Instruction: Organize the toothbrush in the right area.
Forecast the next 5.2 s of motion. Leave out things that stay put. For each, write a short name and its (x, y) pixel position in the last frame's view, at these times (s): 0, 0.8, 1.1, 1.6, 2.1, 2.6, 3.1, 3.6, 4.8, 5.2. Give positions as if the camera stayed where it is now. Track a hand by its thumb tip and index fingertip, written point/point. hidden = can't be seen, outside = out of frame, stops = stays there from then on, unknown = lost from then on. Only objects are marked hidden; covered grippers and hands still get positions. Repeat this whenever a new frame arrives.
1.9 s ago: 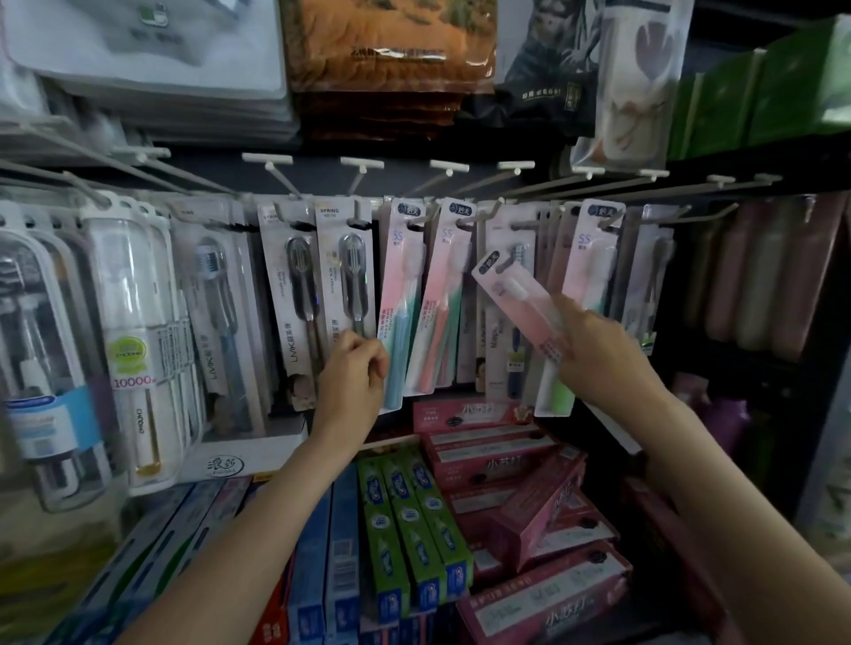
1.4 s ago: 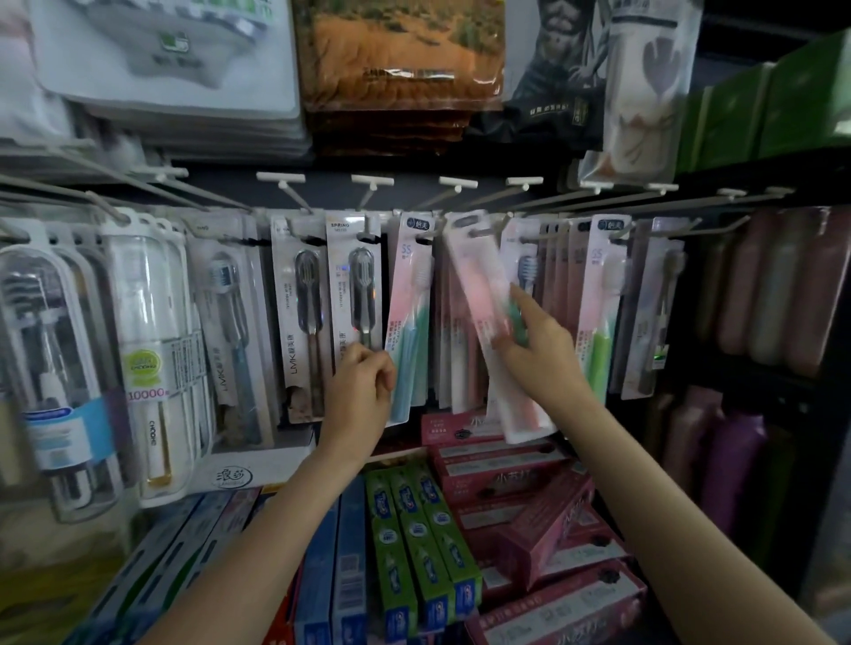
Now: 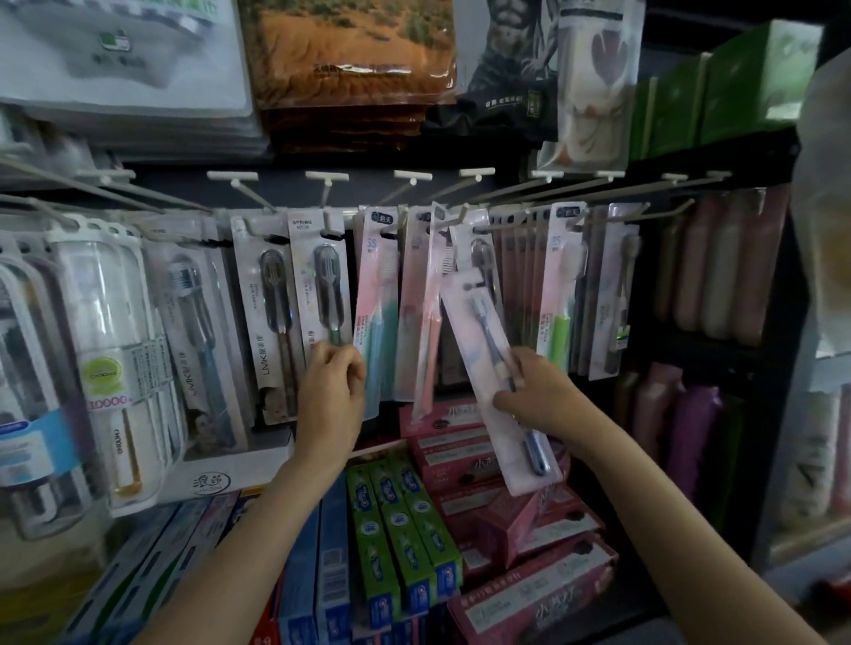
dark blue toothbrush in pale pack: (500, 382) (669, 300) (640, 295) (658, 298) (653, 303) (686, 338) (686, 332) (669, 300) (640, 293) (640, 293)
light blue toothbrush in pink-green pack: hidden (631, 277) (631, 277) (631, 277) (631, 277) (631, 277) (631, 277) (631, 277) (601, 289) (669, 282)
green toothbrush in pink-green pack: (560, 295) (560, 295) (560, 295) (560, 295) (560, 295) (560, 295) (560, 295) (560, 295) (550, 289) (541, 291)
left hand: (348, 377)/(362, 376) (645, 332)/(631, 291) (629, 325)/(611, 294) (622, 318)/(604, 297) (647, 327)/(625, 301) (663, 317)/(633, 299) (644, 320)/(625, 307) (605, 308)/(604, 300) (555, 352)/(549, 334) (534, 364)/(539, 343)
right hand: (492, 392)/(499, 371) (675, 305)/(682, 306) (648, 302)/(639, 296) (662, 305)/(652, 296) (647, 316)/(666, 278) (686, 308)/(712, 264) (685, 303)/(693, 258) (662, 266)/(654, 231) (560, 345)/(572, 328) (658, 330)/(649, 274)

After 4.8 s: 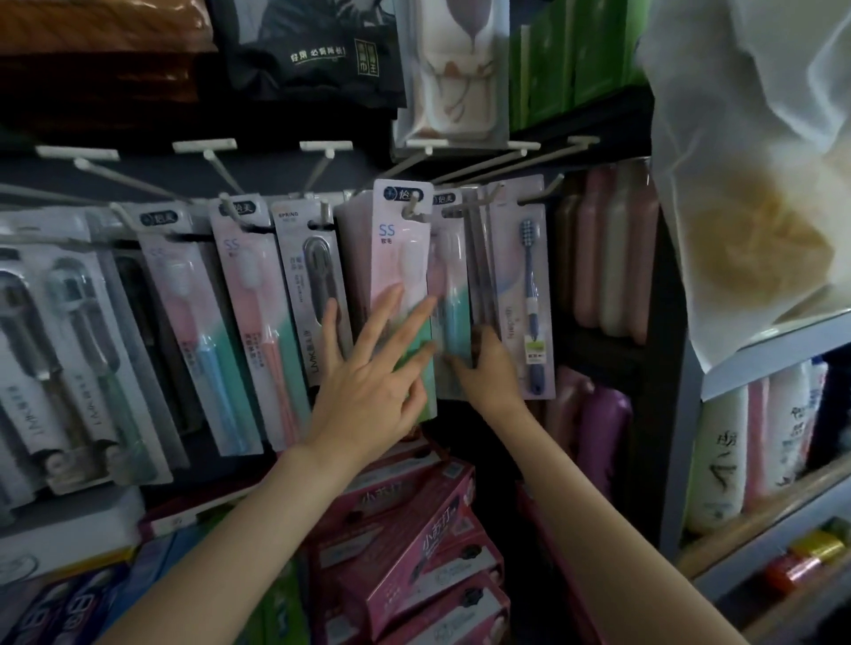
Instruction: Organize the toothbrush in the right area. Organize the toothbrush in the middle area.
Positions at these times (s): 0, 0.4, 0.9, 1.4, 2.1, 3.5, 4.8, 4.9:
light blue toothbrush in pink-green pack: (451, 295) (493, 291) (513, 285) (527, 368) (276, 428) (67, 379) (37, 331) (37, 331)
grey toothbrush in white pack: (314, 293) (314, 293) (314, 293) (314, 293) (314, 293) (314, 293) (376, 379) (395, 360)
green toothbrush in pink-green pack: (403, 295) (391, 298) (395, 301) (395, 303) (367, 319) stops
left hand: (420, 371)/(421, 347) (400, 385)/(409, 359) (387, 407)/(411, 367) (376, 417)/(407, 371) (182, 400)/(205, 356) (100, 376)/(73, 365) (208, 412)/(246, 355) (198, 422)/(232, 364)
right hand: (446, 355)/(463, 332) (541, 335)/(529, 267) (557, 318)/(537, 249) (567, 388)/(567, 360) (393, 415)/(405, 382) (223, 376)/(226, 312) (372, 381)/(379, 352) (386, 356)/(397, 317)

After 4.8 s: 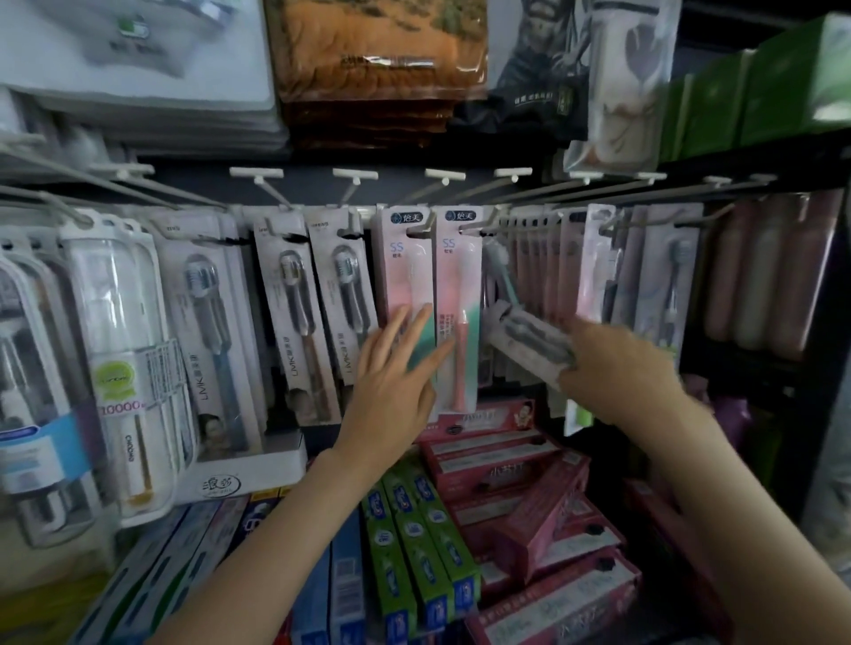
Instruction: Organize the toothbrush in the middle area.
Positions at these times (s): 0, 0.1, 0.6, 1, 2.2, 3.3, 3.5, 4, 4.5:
grey toothbrush in white pack: (565, 359) (597, 343) (540, 357) (385, 363) (366, 330) (346, 308) stops
teal toothbrush in clear case: (503, 275) (503, 275) (503, 275) (503, 275) (503, 275) (528, 293) (512, 310) (485, 308) (475, 303)
left hand: (424, 372)/(449, 331) (415, 380)/(441, 337) (329, 371)/(333, 319) (336, 333)/(308, 275) (353, 312)/(295, 219) (430, 362)/(469, 314) (418, 365)/(461, 315) (409, 363)/(450, 312) (394, 368)/(437, 307)
right hand: (567, 360)/(569, 338) (594, 339)/(601, 309) (538, 353)/(555, 327) (379, 357)/(385, 330) (385, 320)/(370, 272) (533, 308)/(531, 266) (502, 308)/(507, 271) (474, 319)/(489, 269) (462, 316)/(483, 271)

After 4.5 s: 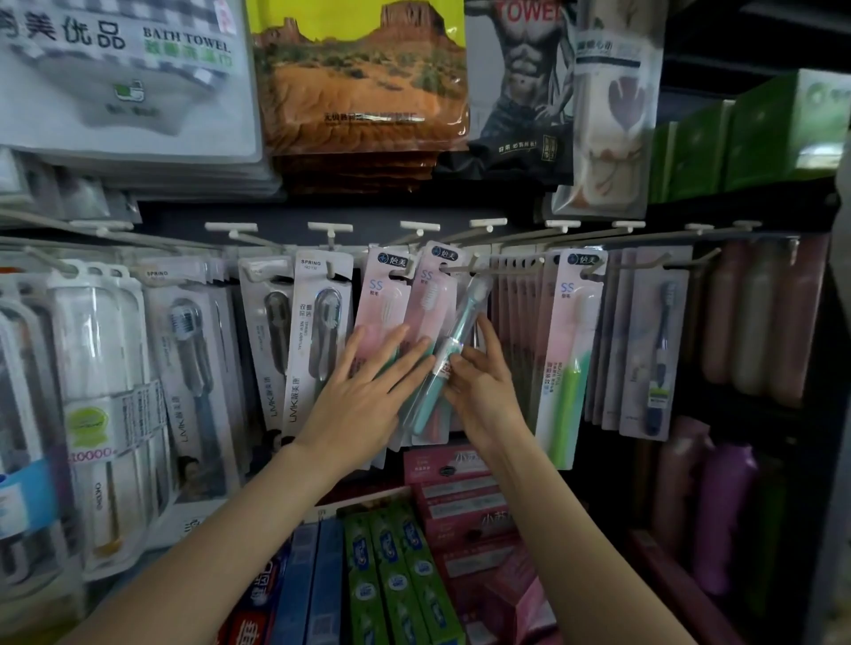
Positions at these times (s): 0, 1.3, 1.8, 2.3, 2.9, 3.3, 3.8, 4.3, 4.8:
pink toothbrush in pink-green pack: (425, 319) (425, 319) (441, 331) (440, 331) (442, 329) (438, 337) (444, 349) stops
teal toothbrush in clear case: (448, 355) (491, 369) (477, 360) (474, 358) (480, 351) (490, 376) (466, 414) (213, 478) outside
left hand: (380, 410)/(423, 349) (462, 360)/(466, 301) (446, 358)/(442, 293) (435, 362)/(438, 294) (443, 365)/(438, 294) (438, 364)/(442, 294) (371, 406)/(380, 356) (61, 477)/(70, 414) outside
right hand: (449, 358)/(471, 312) (475, 348)/(484, 320) (474, 334)/(483, 311) (471, 333)/(482, 311) (480, 325)/(476, 313) (486, 347)/(498, 324) (445, 406)/(450, 372) (191, 462)/(208, 348) outside

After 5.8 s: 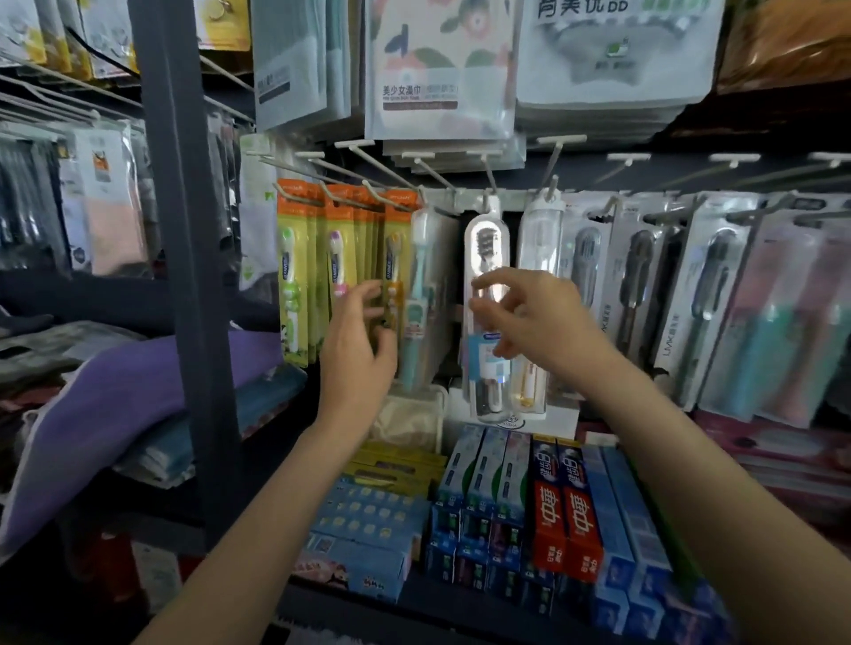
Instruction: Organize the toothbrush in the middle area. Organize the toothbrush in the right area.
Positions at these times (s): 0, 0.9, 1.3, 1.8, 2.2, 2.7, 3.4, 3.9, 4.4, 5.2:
left hand: (381, 323)/(379, 278) (787, 369)/(824, 336) (735, 370)/(782, 336) (736, 378)/(791, 341) (778, 386)/(830, 346) outside outside outside outside (737, 333)/(722, 308)
right hand: (465, 295)/(467, 278) outside (810, 347)/(835, 323) outside outside outside outside outside outside (802, 358)/(849, 321)

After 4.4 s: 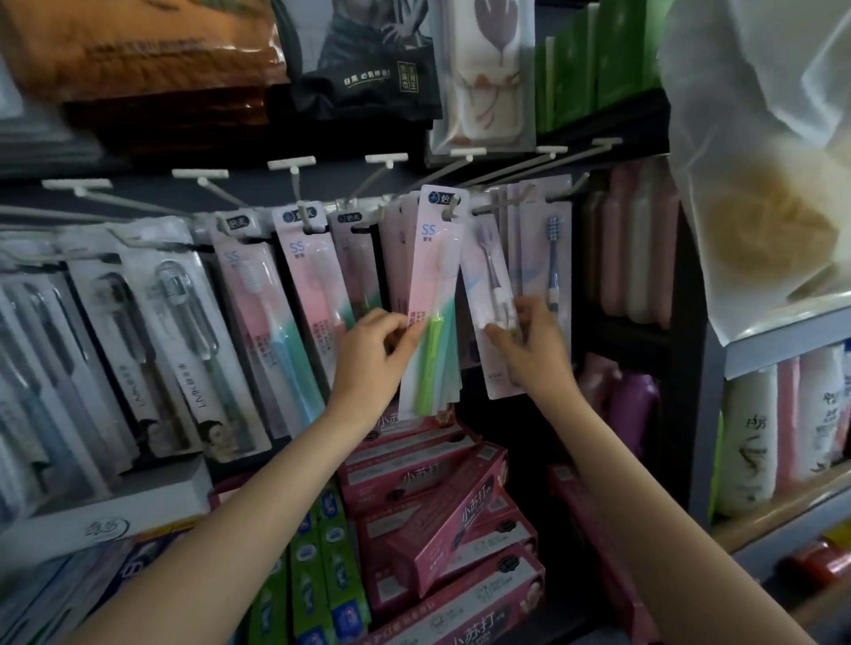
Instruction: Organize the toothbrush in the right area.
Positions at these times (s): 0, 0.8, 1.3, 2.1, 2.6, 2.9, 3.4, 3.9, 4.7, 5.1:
green toothbrush in pink-green pack: (432, 303) (397, 310) (397, 310) (397, 310) (397, 310) (397, 310) (397, 310) (397, 310) (459, 295) (477, 318)
pink toothbrush in pink-green pack: (359, 266) (361, 293) (379, 296) (314, 312) (325, 300) (332, 301) (316, 294) stops
left hand: (422, 322)/(415, 341) (228, 370)/(204, 348) (258, 382)/(225, 353) (240, 379)/(222, 379) (214, 374)/(199, 372) (217, 375)/(202, 372) (227, 414)/(231, 390) (190, 412)/(204, 398) (305, 351)/(319, 330) (330, 348)/(344, 320)
right hand: (487, 324)/(511, 300) (311, 370)/(356, 319) (414, 333)/(395, 277) (291, 398)/(314, 335) (291, 355)/(353, 322) (308, 350)/(361, 322) (258, 364)/(249, 334) (317, 378)/(290, 345) (462, 303)/(496, 228) (479, 331)/(463, 253)

